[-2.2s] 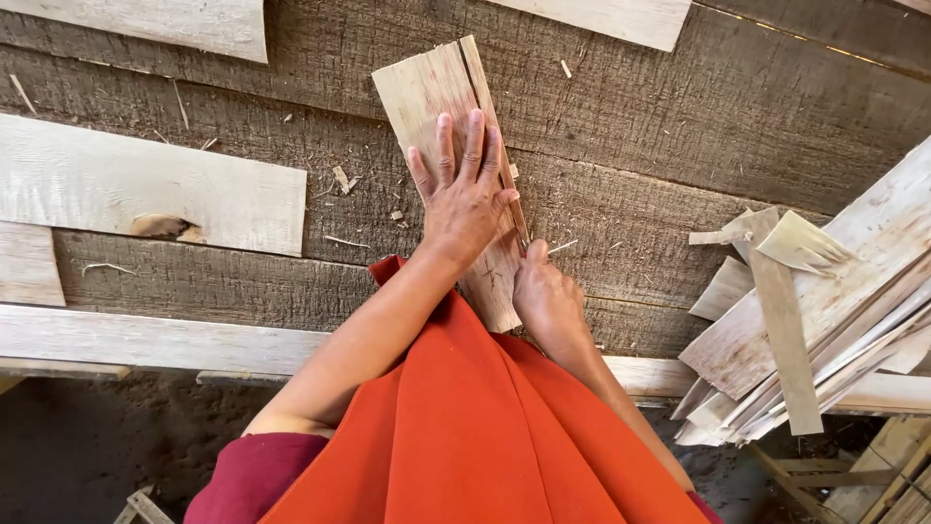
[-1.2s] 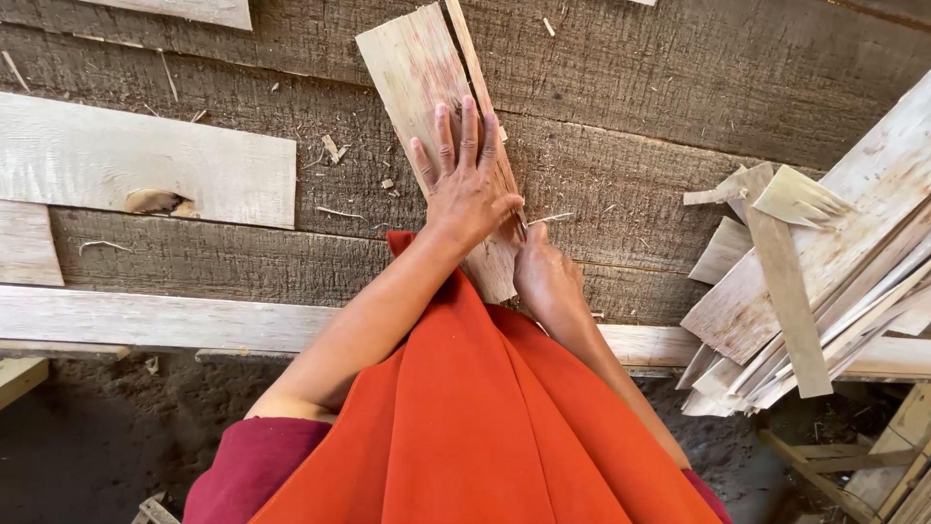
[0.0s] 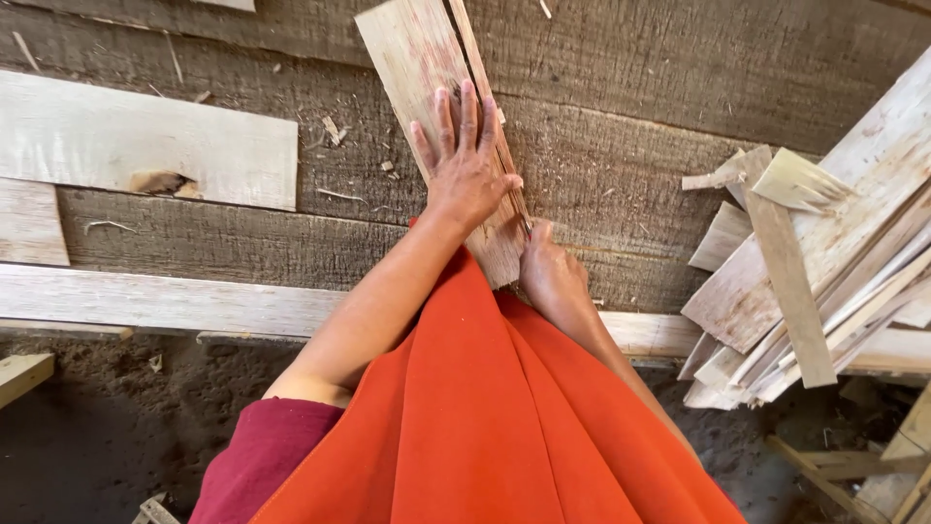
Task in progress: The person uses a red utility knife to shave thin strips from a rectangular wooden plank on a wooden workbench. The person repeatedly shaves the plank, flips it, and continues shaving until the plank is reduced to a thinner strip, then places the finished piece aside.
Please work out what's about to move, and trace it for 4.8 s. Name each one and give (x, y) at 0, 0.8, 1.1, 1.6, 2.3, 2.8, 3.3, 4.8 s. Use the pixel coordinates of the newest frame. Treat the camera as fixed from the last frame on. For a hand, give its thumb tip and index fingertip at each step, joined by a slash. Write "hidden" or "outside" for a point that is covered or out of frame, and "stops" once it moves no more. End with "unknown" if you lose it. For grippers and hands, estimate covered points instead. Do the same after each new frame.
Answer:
red utility knife: (529, 230) (540, 250) (544, 267) (547, 279) (558, 223) (608, 210) (497, 143) (497, 181)
long wood strip: (487, 96) (487, 96) (487, 96) (487, 96) (484, 103) (602, 104) (607, 127) (607, 127)
left hand: (524, 180)/(486, 94) (532, 198)/(491, 105) (534, 197)/(489, 103) (531, 198)/(491, 106) (511, 171)/(491, 104) (498, 178)/(476, 107) (486, 189)/(475, 110) (499, 166)/(466, 104)
right hand: (541, 248)/(530, 253) (527, 256)/(536, 302) (559, 258)/(540, 298) (556, 294)/(552, 301) (536, 228)/(560, 221) (597, 206)/(606, 203) (488, 159)/(498, 156) (495, 189)/(499, 200)

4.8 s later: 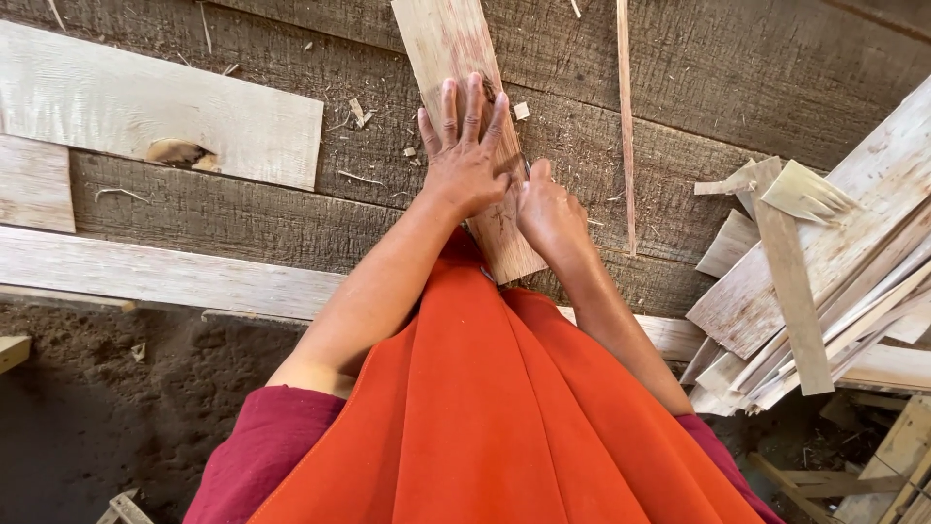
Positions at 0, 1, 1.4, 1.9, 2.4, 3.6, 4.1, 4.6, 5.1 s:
thin wooden plank with small knot: (473, 134) (477, 131) (481, 130) (487, 125) (486, 133) (482, 135) (486, 128) (465, 122) (403, 91)
red utility knife: (527, 172) (543, 206) (552, 231) (561, 260) (570, 279) (562, 221) (588, 252) (584, 267) (548, 252)
very thin wood sliver: hidden hidden hidden hidden (551, 222) (539, 180) (605, 198) stops
left hand: (525, 160)/(499, 95) (541, 171)/(504, 96) (542, 168)/(509, 93) (542, 166)/(511, 93) (540, 170)/(509, 95) (477, 142)/(425, 92) (462, 132)/(456, 117) (471, 169)/(467, 153) (462, 198)/(451, 179)
right hand: (525, 179)/(527, 191) (553, 220)/(543, 235) (562, 240)/(552, 251) (568, 265)/(560, 278) (576, 297)/(571, 301) (559, 232)/(560, 233) (565, 233)/(577, 223) (570, 244)/(588, 234) (522, 228)/(553, 218)

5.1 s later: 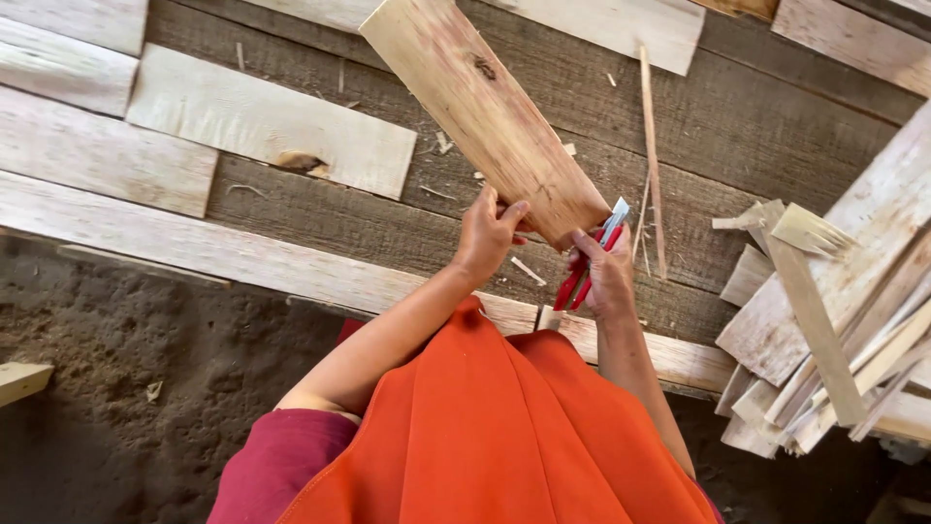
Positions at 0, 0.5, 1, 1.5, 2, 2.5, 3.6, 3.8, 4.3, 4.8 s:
thin wooden plank with small knot: (487, 121) (374, 61) (301, 65) (285, 57) (313, 59) (509, 122) (516, 133) (530, 137) (549, 94) (520, 148)
red utility knife: (594, 253) (514, 165) (440, 125) (417, 103) (460, 115) (536, 269) (568, 151) (584, 144) (619, 146) (592, 166)
left hand: (527, 202)/(516, 191) (371, 170)/(377, 159) (318, 84)/(291, 39) (303, 69)/(274, 24) (309, 54)/outside (480, 144)/(467, 84) (509, 126)/(552, 102) (541, 133)/(551, 114) (519, 143)/(519, 139) (536, 140)/(523, 97)
right hand: (572, 231)/(597, 227) (493, 144)/(514, 129) (418, 109)/(437, 91) (396, 91)/(418, 72) (438, 101)/(459, 81) (537, 241)/(554, 242) (555, 155)/(556, 140) (568, 156)/(574, 131) (596, 136)/(615, 129) (575, 160)/(587, 149)

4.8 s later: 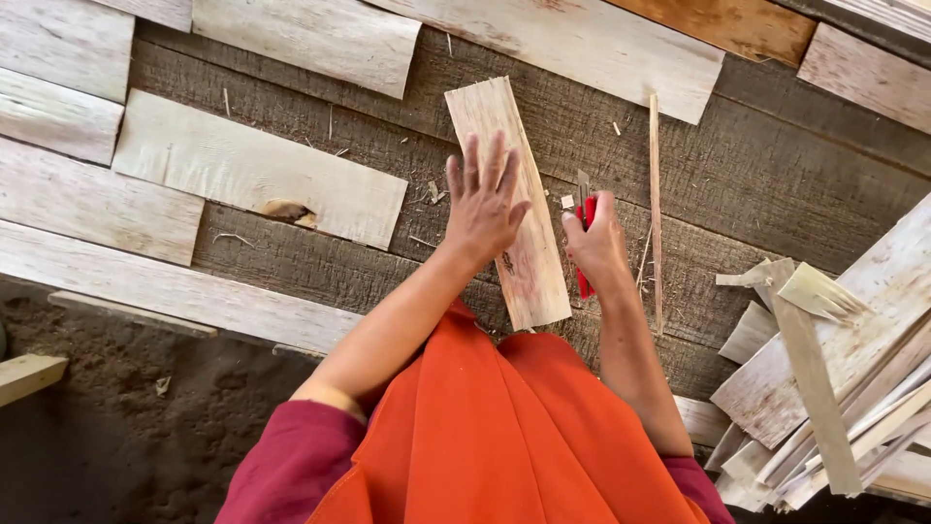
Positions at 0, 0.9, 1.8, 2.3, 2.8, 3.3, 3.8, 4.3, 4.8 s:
thin wooden plank with small knot: (511, 204) (507, 191) (507, 186) stops
red utility knife: (586, 226) (522, 98) (522, 112) (529, 144) (535, 170) (537, 176) (539, 185) (543, 201) (547, 221)
right hand: (568, 219)/(583, 205) (514, 109)/(525, 109) (516, 130)/(526, 133) (526, 160)/(536, 160) (530, 180)/(541, 183) (534, 191)/(543, 193) (534, 201)/(542, 201) (539, 213)/(549, 213) (544, 235)/(554, 239)

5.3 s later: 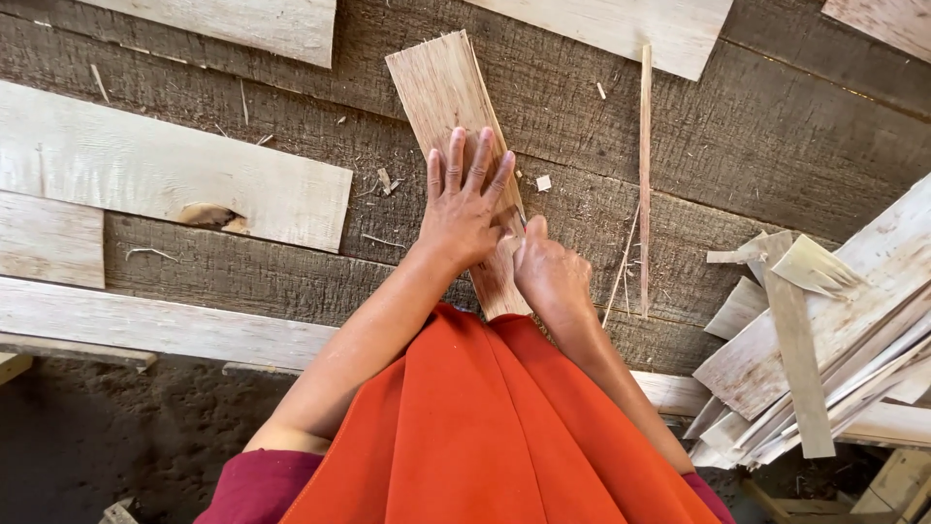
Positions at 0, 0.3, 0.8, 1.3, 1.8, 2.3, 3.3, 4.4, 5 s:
thin wooden plank with small knot: (468, 178) (468, 176) (471, 183) (477, 184) (481, 191) (480, 191) (479, 191) (335, 222) (179, 98)
red utility knife: (524, 227) (529, 238) (534, 250) (539, 267) (546, 281) (552, 303) (558, 276) (531, 239) (399, 194)
narrow tapered wood strip: hidden hidden hidden hidden hidden hidden (508, 150) (536, 181) (536, 181)
left hand: (511, 231)/(511, 155) (521, 226)/(514, 154) (526, 244)/(518, 176) (538, 231)/(519, 173) (544, 232)/(517, 171) (539, 228)/(514, 163) (491, 229)/(449, 178) (259, 231)/(247, 186) (101, 157)/(53, 108)
right hand: (527, 245)/(531, 246) (533, 260)/(536, 263) (538, 270)/(541, 271) (542, 290)/(547, 290) (553, 302)/(551, 308) (561, 316)/(560, 323) (539, 280)/(555, 271) (506, 203)/(522, 180) (384, 160)/(399, 152)

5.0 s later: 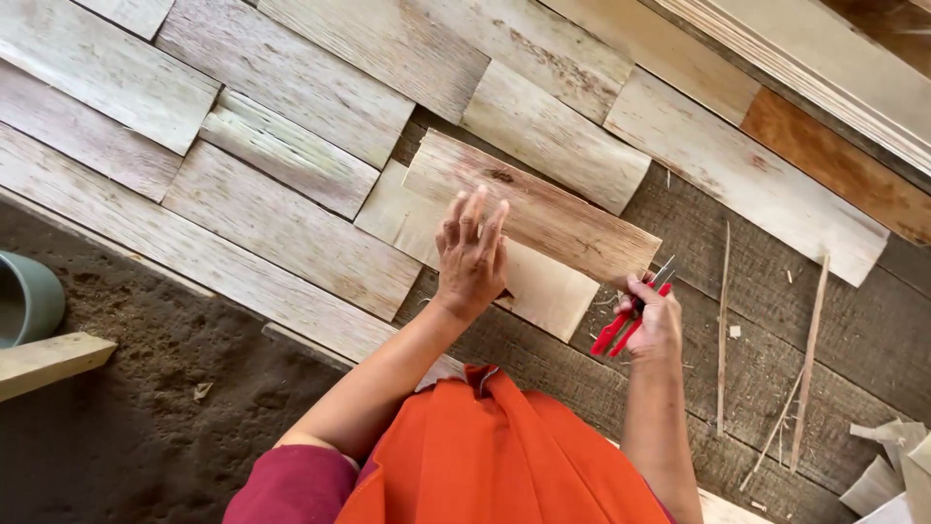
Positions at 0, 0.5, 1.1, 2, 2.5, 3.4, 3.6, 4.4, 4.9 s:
thin wooden plank with small knot: (531, 210) (517, 196) (511, 190) (508, 187) (508, 187) (508, 186) (509, 185) (512, 190) (512, 182)
red utility knife: (634, 309) (619, 293) (623, 280) (623, 273) (626, 267) (624, 270) (624, 266) (624, 272) (653, 228)
left hand: (498, 237)/(505, 205) (479, 218)/(475, 173) (474, 214)/(467, 171) (469, 207)/(465, 161) (482, 158)/(467, 120) (476, 164)/(469, 123) (477, 163)/(469, 122) (477, 163)/(469, 123) (496, 138)/(490, 96)
right hand: (632, 281)/(642, 278) (613, 269)/(626, 266) (611, 255)/(620, 265) (608, 250)/(614, 263) (607, 245)/(613, 259) (606, 250)/(612, 266) (607, 249)/(612, 266) (608, 250)/(612, 267) (637, 209)/(644, 214)

